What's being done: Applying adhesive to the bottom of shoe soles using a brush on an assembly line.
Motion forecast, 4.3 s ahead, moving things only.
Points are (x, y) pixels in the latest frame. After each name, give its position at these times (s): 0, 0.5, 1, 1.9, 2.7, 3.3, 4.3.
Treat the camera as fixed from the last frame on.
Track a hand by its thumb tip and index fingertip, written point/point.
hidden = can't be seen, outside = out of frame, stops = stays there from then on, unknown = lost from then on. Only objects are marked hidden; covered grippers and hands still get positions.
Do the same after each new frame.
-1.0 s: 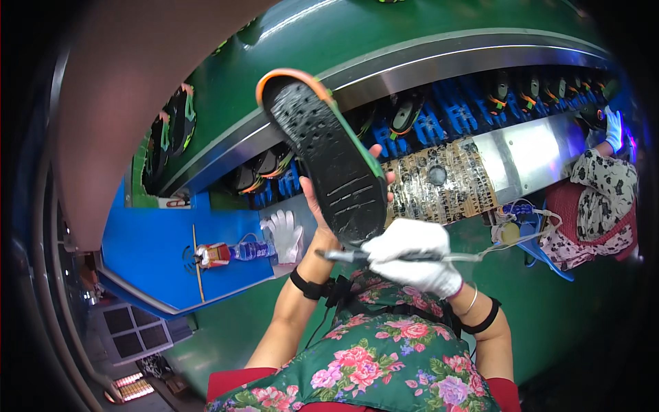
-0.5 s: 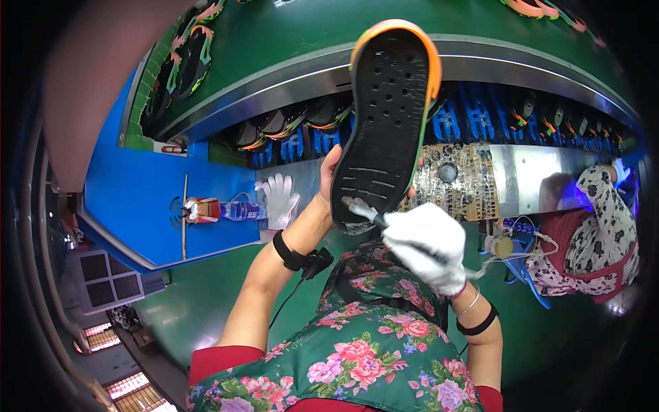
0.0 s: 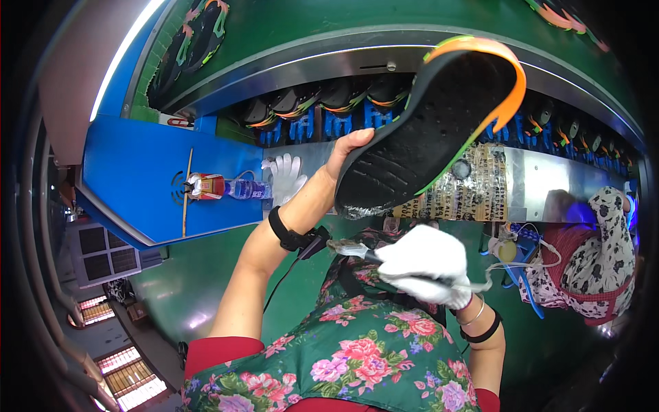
black shoe sole with orange and green trim: (430, 129) (411, 125) (333, 127) hidden hidden hidden hidden
black shoe sole with orange and green trim: hidden hidden hidden hidden (369, 72) (422, 171) (409, 150)
glue brush with feed tube: (391, 263) (422, 230) (433, 191) (454, 204) (487, 201) (478, 174) (422, 187)
left hand: (365, 128)/(406, 134) (365, 129)/(409, 134) (284, 154)/(360, 128) (456, 4)/outside (369, 117)/(333, 77) (364, 145)/(438, 154) (353, 153)/(422, 150)
right hand: (389, 273)/(384, 262) (410, 235)/(412, 219) (433, 203)/(439, 182) (454, 206)/(456, 194) (485, 201)/(484, 186) (466, 173)/(474, 163) (411, 208)/(408, 179)

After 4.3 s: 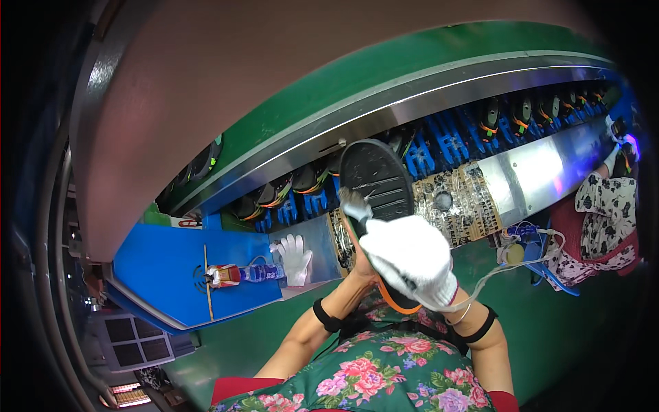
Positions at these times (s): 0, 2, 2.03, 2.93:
black shoe sole with orange and green trim: (380, 209) (316, 190) (313, 190) (310, 189)
glue brush with feed tube: (383, 242) (394, 253) (393, 254) (398, 274)
left hand: (334, 226)/(392, 205) (296, 200)/(352, 193) (298, 200)/(351, 193) (309, 205)/(351, 191)
right hand: (382, 261)/(368, 241) (387, 261)/(386, 250) (386, 263)/(385, 252) (392, 282)/(388, 271)

